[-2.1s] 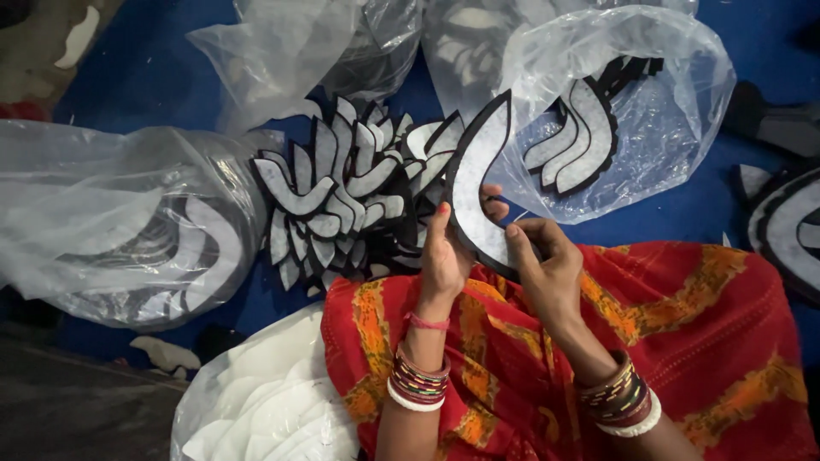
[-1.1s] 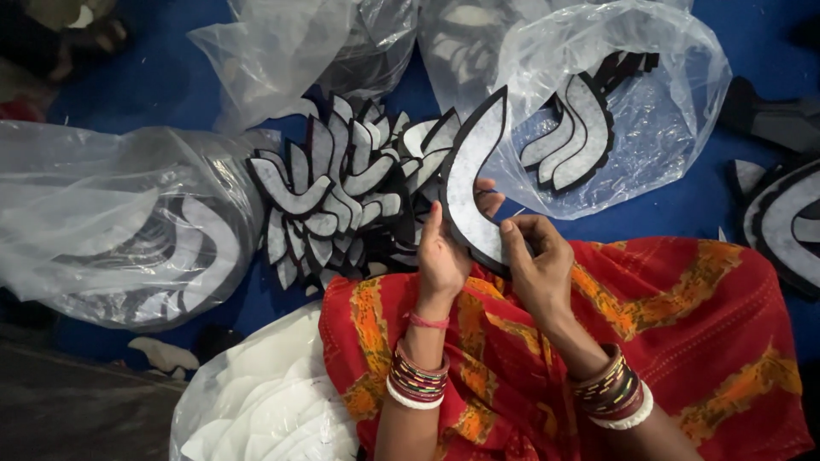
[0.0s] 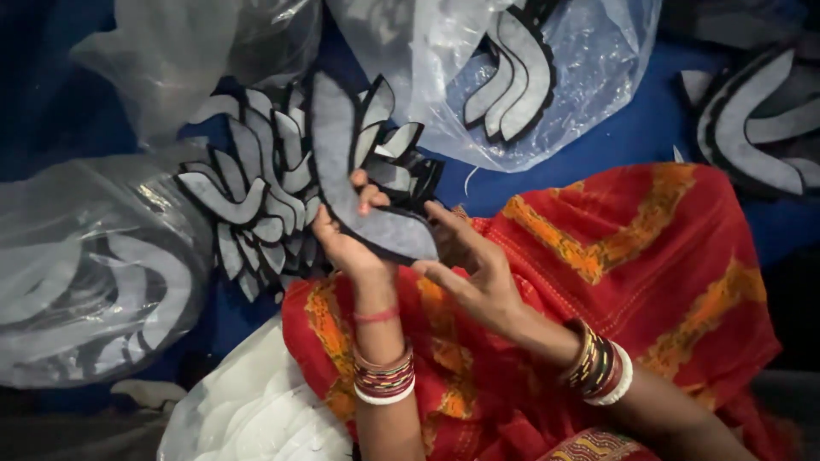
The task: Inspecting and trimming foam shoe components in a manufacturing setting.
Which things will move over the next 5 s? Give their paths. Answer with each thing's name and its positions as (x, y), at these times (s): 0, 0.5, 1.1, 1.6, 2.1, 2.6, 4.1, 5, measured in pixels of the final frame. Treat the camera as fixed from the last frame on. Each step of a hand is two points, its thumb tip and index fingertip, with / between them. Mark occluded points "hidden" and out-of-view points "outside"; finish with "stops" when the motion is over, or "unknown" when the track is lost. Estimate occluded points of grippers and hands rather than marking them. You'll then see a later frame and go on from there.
curved grey foam piece with black edge: (340, 199) (342, 206) (344, 206) (353, 206) (381, 215) (388, 217) (239, 234) (239, 234)
curved grey foam piece with black edge: hidden hidden hidden hidden hidden hidden (394, 206) (379, 191)
curved grey foam piece with scalloped black edge: (538, 77) (538, 77) (538, 77) (538, 77) (538, 77) (538, 77) (538, 77) (528, 135)
left hand: (320, 203)/(344, 173) (329, 203)/(351, 185) (329, 205)/(352, 189) (325, 210)/(355, 195) (361, 213)/(402, 185) (366, 213)/(413, 189) (372, 210)/(400, 190) (355, 199)/(386, 171)
right hand: (422, 265)/(431, 207) (412, 294)/(421, 211) (417, 286)/(424, 218) (429, 297)/(429, 217) (438, 142)/(437, 125) (453, 133)/(447, 115) (385, 68)/(387, 39) (584, 135)/(622, 81)

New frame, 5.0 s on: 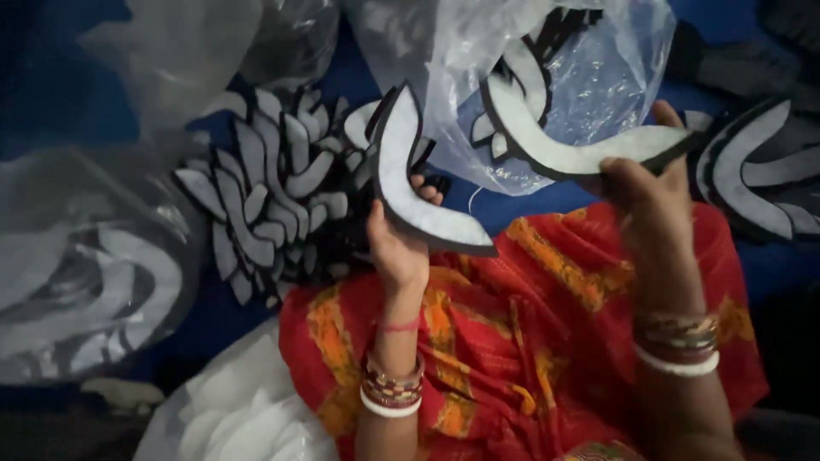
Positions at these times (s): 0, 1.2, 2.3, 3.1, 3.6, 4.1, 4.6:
curved grey foam piece with scalloped black edge: (551, 155) (414, 186) (418, 181) (406, 196) (383, 201) (395, 208) (414, 215)
left hand: (374, 200)/(407, 176) (378, 198)/(400, 157) (388, 200)/(418, 171) (380, 197)/(404, 173) (355, 199)/(386, 177) (366, 204)/(400, 193) (389, 207)/(417, 195)
right hand: (608, 160)/(647, 112) (471, 231)/(469, 205) (440, 264)/(455, 216) (435, 261)/(448, 216) (442, 262)/(456, 219) (447, 261)/(458, 213) (450, 246)/(451, 229)

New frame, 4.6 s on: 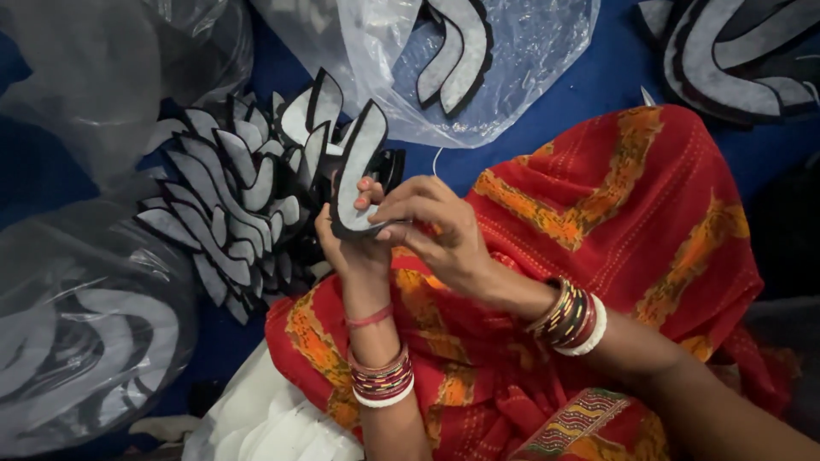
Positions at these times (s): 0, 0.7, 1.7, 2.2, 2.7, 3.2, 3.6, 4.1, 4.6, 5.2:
curved grey foam piece with scalloped black edge: (348, 205) (356, 206) (386, 225) (392, 224) (419, 213) (429, 212) (307, 202) (310, 208) (322, 193) (299, 262)
left hand: (327, 200)/(351, 180) (320, 203)/(320, 144) (352, 224)/(423, 210) (358, 226)/(414, 203) (400, 220)/(433, 203) (418, 212)/(431, 166) (272, 204)/(327, 203) (256, 234)/(302, 225) (262, 229)/(316, 219) (218, 267)/(243, 278)
right hand: (385, 233)/(379, 216) (446, 177)/(435, 145) (484, 165)/(472, 158) (485, 148)/(474, 147) (483, 132)/(467, 128) (476, 130)/(461, 128) (380, 191)/(373, 180) (381, 234)/(376, 228) (381, 218)/(381, 211) (346, 298)/(349, 278)

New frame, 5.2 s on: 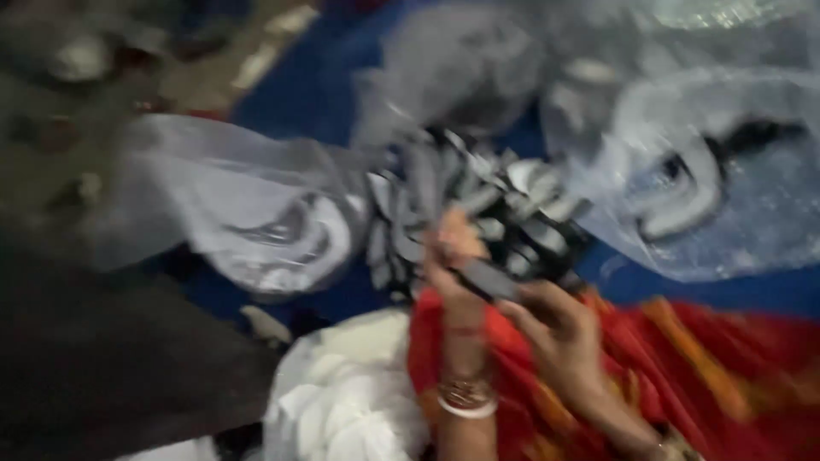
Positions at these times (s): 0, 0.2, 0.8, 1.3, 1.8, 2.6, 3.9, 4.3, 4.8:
curved grey foam piece with black edge: hidden hidden hidden hidden (488, 250) (511, 240) hidden hidden hidden
curved grey foam piece with scalloped black edge: (468, 266) (403, 234) (422, 224) (460, 221) (490, 166) (396, 208) stops
curved grey foam piece with scalloped black edge: (703, 179) (703, 179) (703, 179) (703, 179) (703, 179) (692, 182) (544, 210) (550, 208) (550, 213)
left hand: (435, 231)/(443, 248) (407, 228)/(422, 244) (401, 229)/(427, 216) (427, 218)/(475, 207) (456, 218)/(488, 216) (487, 231)/(525, 225) (510, 212)/(570, 208) (518, 210)/(575, 204) (519, 214)/(573, 206)
right hand: (508, 307)/(517, 295) (483, 310)/(490, 290) (498, 289)/(506, 255) (504, 288)/(533, 260) (544, 232)/(555, 210) (660, 204)/(719, 191) (537, 292)/(569, 245) (549, 292)/(571, 253) (548, 298)/(565, 258)

